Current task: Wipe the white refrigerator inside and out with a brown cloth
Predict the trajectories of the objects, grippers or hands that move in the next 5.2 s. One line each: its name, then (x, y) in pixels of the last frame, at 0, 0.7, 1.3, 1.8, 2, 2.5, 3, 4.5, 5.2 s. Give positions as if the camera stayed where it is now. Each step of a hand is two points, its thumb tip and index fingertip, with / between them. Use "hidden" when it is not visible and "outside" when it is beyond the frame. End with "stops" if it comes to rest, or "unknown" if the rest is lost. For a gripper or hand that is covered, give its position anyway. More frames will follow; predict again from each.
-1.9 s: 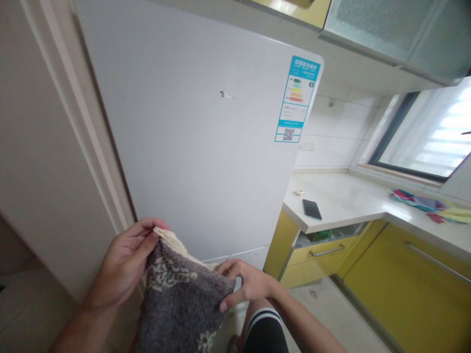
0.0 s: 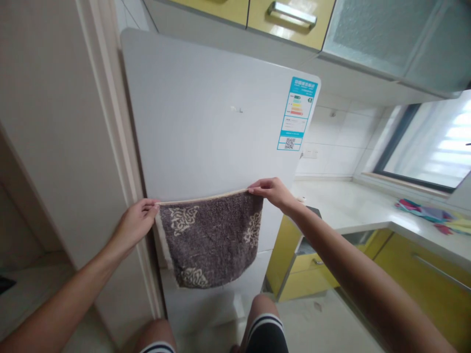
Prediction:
brown patterned cloth: (209, 238) (220, 276) (218, 258) (251, 265) (249, 263) (251, 267) (242, 266) (237, 270) (232, 271)
left hand: (169, 204)/(161, 204) (221, 222)/(222, 211) (222, 222)/(223, 212) (226, 264)/(226, 252) (231, 273)/(232, 263) (232, 274)/(240, 254) (218, 263)/(219, 264) (213, 251)/(218, 260) (222, 242)/(218, 247)
right hand: (247, 192)/(249, 190) (216, 213)/(223, 197) (232, 216)/(233, 202) (254, 217)/(250, 204) (260, 220)/(256, 205) (262, 225)/(258, 211) (263, 229)/(259, 218) (258, 236)/(243, 236) (263, 233)/(253, 238)

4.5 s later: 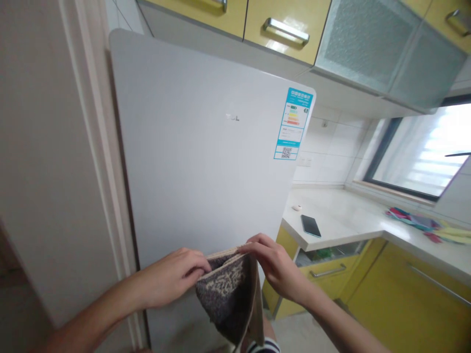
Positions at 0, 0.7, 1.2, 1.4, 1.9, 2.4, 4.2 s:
brown patterned cloth: (232, 296) (226, 297) (225, 293) (219, 293) (214, 265) (213, 291) (278, 237)
left hand: (205, 272)/(211, 283) (215, 262)/(210, 267) (212, 231)/(207, 243) (213, 230)/(207, 241) (212, 236)/(206, 221) (201, 268)/(203, 265) (170, 247)/(144, 232)
right hand: (255, 254)/(238, 255) (260, 250)/(250, 256) (260, 242)/(252, 245) (258, 237)/(250, 238) (247, 233)/(243, 215) (224, 251)/(222, 247) (272, 242)/(273, 229)

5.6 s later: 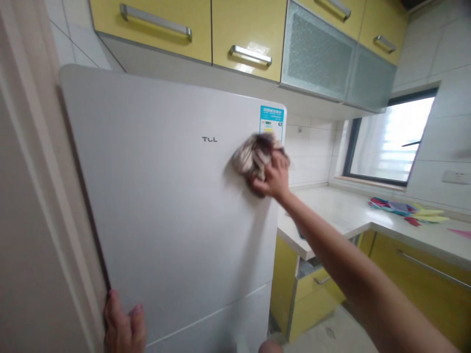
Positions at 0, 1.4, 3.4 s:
brown patterned cloth: (258, 162) (160, 282) (251, 302)
right hand: (252, 181)/(258, 167) (167, 293)/(161, 296) (249, 317)/(245, 299)

